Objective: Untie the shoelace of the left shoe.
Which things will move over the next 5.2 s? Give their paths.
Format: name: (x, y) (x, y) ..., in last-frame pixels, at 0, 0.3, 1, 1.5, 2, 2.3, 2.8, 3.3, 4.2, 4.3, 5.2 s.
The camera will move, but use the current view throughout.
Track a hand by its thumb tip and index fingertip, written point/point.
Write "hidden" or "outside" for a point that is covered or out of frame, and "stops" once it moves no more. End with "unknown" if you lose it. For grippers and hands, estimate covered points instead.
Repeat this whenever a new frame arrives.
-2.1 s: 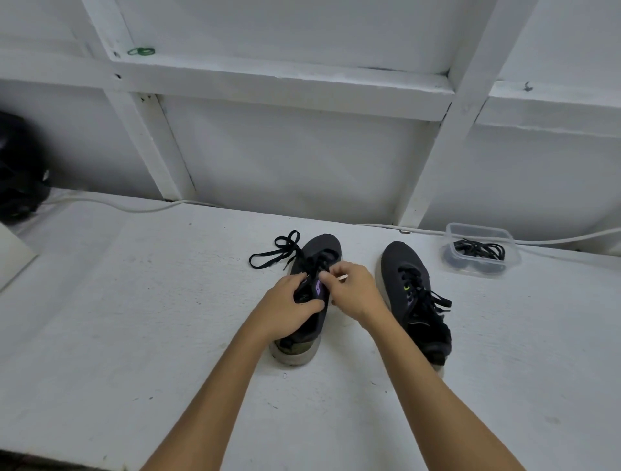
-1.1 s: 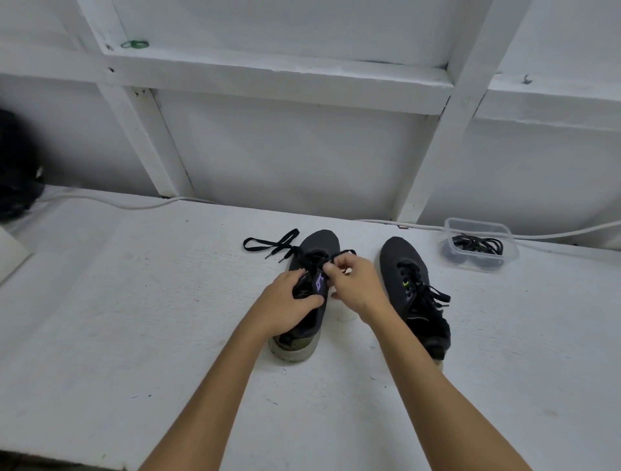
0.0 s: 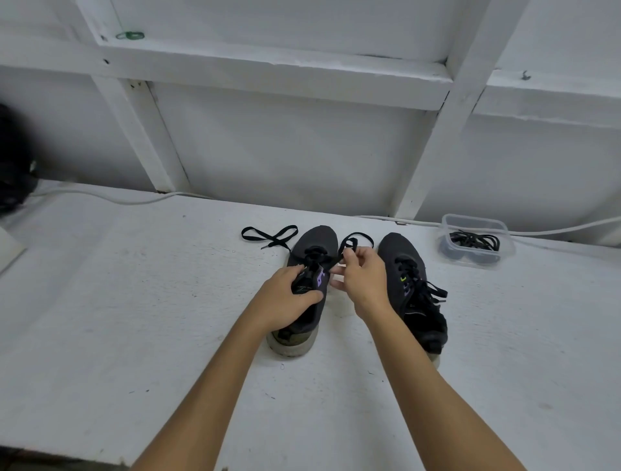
dark gray sneaker: (306, 289) (307, 289) (307, 290) (306, 290) (308, 290) (308, 290) (308, 290) (319, 290) stops
left hand: (321, 290)/(305, 260) (326, 285)/(311, 262) (312, 272)/(315, 275) (309, 273)/(314, 271) (315, 271)/(319, 271) (318, 272)/(320, 269) (292, 275)/(293, 280) (310, 269)/(311, 265) (315, 266)/(303, 266) (313, 266)/(304, 270) (288, 251)/(292, 255)
right hand: (348, 249)/(343, 255) (355, 253)/(349, 257) (333, 271)/(325, 281) (322, 272)/(319, 276) (327, 269)/(326, 280) (331, 265)/(329, 275) (332, 267)/(324, 282) (319, 276)/(322, 269) stops

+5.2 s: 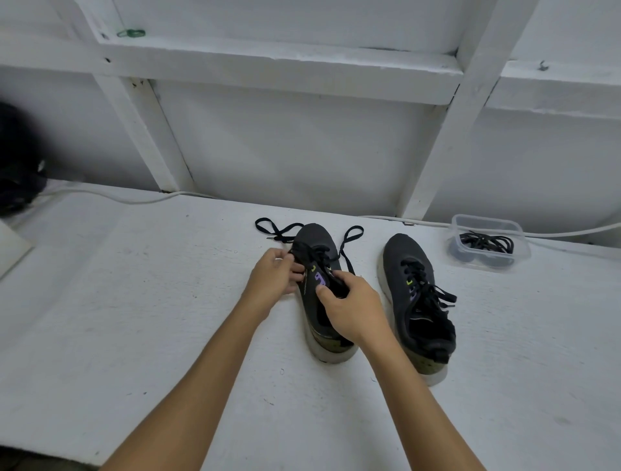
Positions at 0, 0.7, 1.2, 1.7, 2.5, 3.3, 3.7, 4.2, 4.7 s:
black shoelace: (305, 248) (303, 246) (302, 247) (301, 246) (299, 243) (296, 242) stops
left hand: (290, 252)/(293, 256) (307, 259)/(308, 262) (310, 262)/(312, 263) (312, 260)/(309, 257) (301, 248)/(301, 254) (305, 251)/(305, 255) (281, 247)/(285, 252) (290, 252)/(295, 254) (293, 253)/(297, 258)
right hand: (321, 281)/(326, 272) (323, 279)/(327, 273) (322, 282)/(326, 273) (324, 281)/(327, 271) (326, 281)/(329, 270) (325, 281)/(329, 270) (325, 279)/(326, 273) (322, 277)/(325, 278) (320, 266)/(313, 263)

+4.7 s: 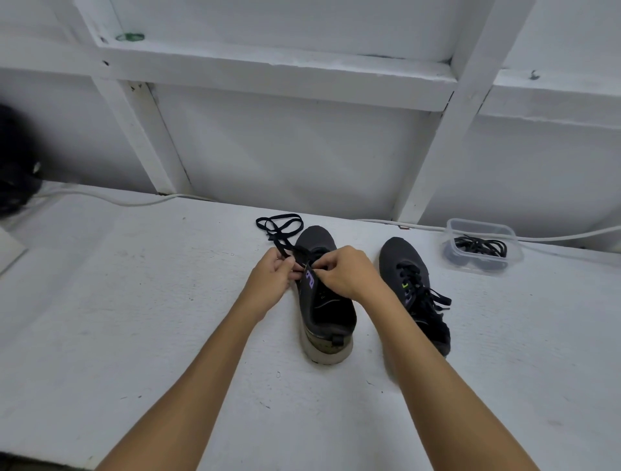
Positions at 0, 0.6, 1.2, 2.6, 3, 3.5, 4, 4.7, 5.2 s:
dark gray sneaker: (322, 294) (321, 295) (320, 294) (307, 297) stops
left hand: (289, 256)/(294, 261) (305, 265)/(310, 263) (300, 263)/(306, 265) (331, 302)/(319, 275) (326, 300)/(317, 285) (326, 299)/(319, 280) (327, 298)/(319, 277) (328, 300)/(322, 279) (326, 298)/(314, 266)
right hand: (316, 269)/(310, 266) (315, 265)/(310, 270) (312, 266)/(309, 272) (323, 271)/(323, 273) (321, 274)/(323, 278) (320, 270)/(325, 275) (320, 268)/(328, 275) (334, 268)/(329, 282) (343, 244)/(341, 263)

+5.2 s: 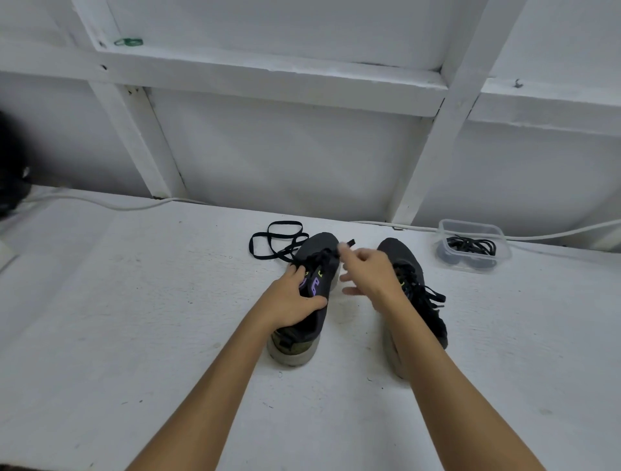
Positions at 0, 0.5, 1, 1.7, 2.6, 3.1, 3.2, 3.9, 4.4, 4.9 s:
dark gray sneaker: (307, 297) (306, 297) (306, 298) (306, 298) (307, 297) (314, 302) (320, 305) (324, 304) stops
black shoelace: (293, 248) (297, 253) (299, 254) (301, 257) (312, 254) (311, 257) (311, 257) (309, 253) (312, 256) (309, 250)
left hand: (326, 297)/(313, 267) (326, 297)/(315, 267) (326, 297)/(311, 266) (325, 296)/(315, 276) (326, 297)/(311, 268) (300, 271)/(300, 294) (297, 280)/(304, 285) (304, 265)/(303, 267) (307, 279)/(305, 278) (307, 266)/(303, 266)
right hand: (342, 244)/(340, 263) (354, 240)/(350, 253) (352, 241)/(348, 254) (321, 272)/(322, 278) (371, 241)/(366, 243) (338, 269)/(340, 278) (335, 266)/(333, 276) (310, 300)/(323, 286) stops

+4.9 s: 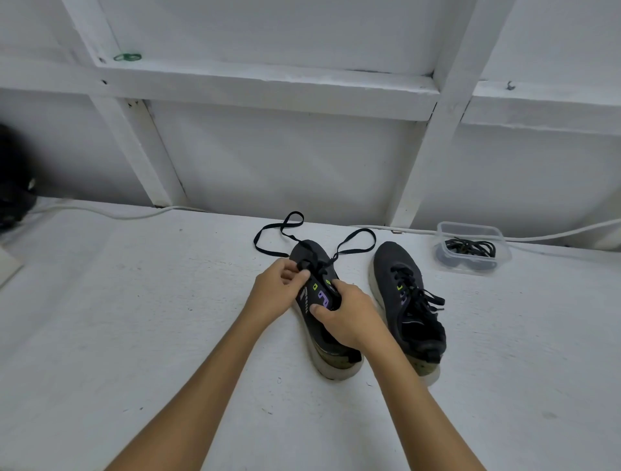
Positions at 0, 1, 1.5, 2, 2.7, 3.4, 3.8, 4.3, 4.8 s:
black shoelace: (307, 255) (304, 253) (298, 251) (301, 252) (298, 250) (298, 248) (284, 246) (286, 246) (287, 239)
left hand: (305, 271)/(301, 271) (298, 260)/(295, 269) (261, 245)/(260, 249) (303, 268)/(302, 269) (296, 265)/(295, 269) (308, 273)/(305, 273) (279, 258)/(283, 274) (272, 263)/(274, 264) (297, 269)/(293, 265)
right hand: (312, 303)/(321, 291) (315, 303)/(323, 296) (315, 303)/(323, 299) (315, 303)/(323, 298) (315, 303)/(322, 299) (315, 303)/(324, 298) (316, 303)/(322, 297) (316, 301)/(323, 299) (335, 277)/(323, 304)

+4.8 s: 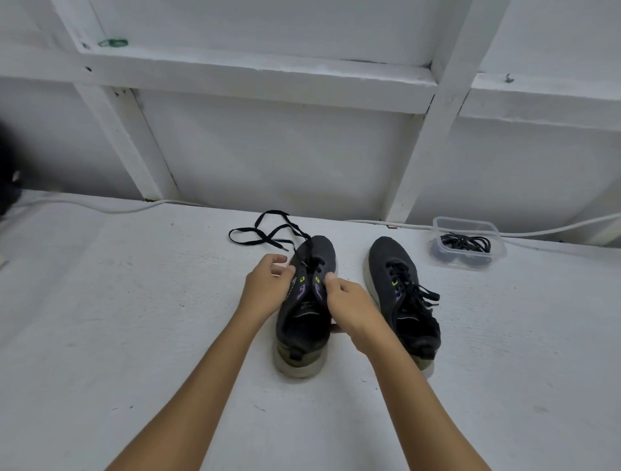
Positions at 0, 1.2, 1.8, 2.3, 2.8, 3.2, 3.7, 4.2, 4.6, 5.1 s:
black shoelace: (281, 234) (285, 231) (287, 232) (288, 231) (292, 232) (293, 233) (294, 236) (299, 241) (300, 241) (309, 250)
left hand: (291, 265)/(287, 260) (322, 300)/(305, 262) stops
right hand: (329, 272)/(318, 300) (326, 261)/(328, 265) (329, 256)/(331, 261) (333, 255)/(334, 260) (341, 248)/(340, 251) (345, 241)/(345, 248) (328, 258)/(328, 266) (323, 266)/(327, 274) (340, 243)/(340, 266) (369, 235)/(364, 246)

